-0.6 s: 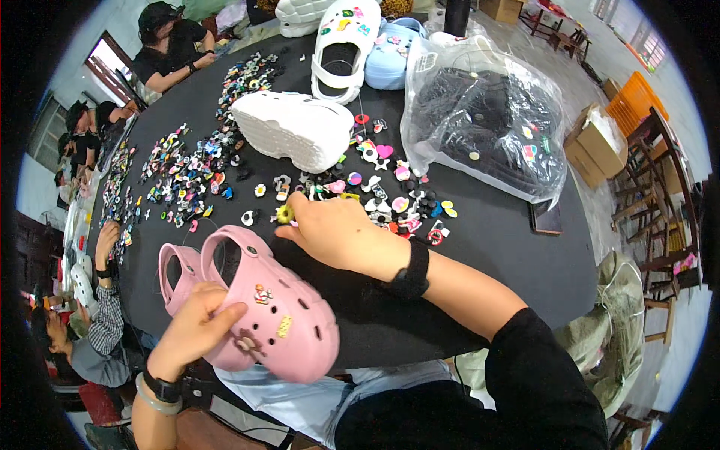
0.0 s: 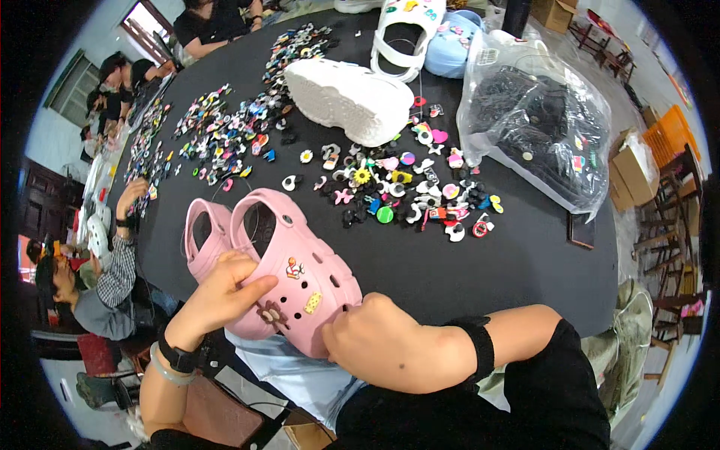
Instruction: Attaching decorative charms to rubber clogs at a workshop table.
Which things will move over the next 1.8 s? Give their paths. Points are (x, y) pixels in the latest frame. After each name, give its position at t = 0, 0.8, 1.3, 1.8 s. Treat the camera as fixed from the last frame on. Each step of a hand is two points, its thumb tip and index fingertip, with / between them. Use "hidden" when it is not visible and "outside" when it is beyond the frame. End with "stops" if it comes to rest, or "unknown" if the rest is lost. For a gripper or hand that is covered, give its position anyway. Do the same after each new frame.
white daisy charm: hidden hidden (316, 202) (323, 270)
left hand: (272, 285)/(252, 291) (289, 291)/(271, 287) (292, 288)/(283, 286) (293, 274)/(292, 279)
right hand: (352, 348)/(357, 339) (312, 154)/(308, 147) (325, 211)/(311, 191) (327, 278)/(312, 262)

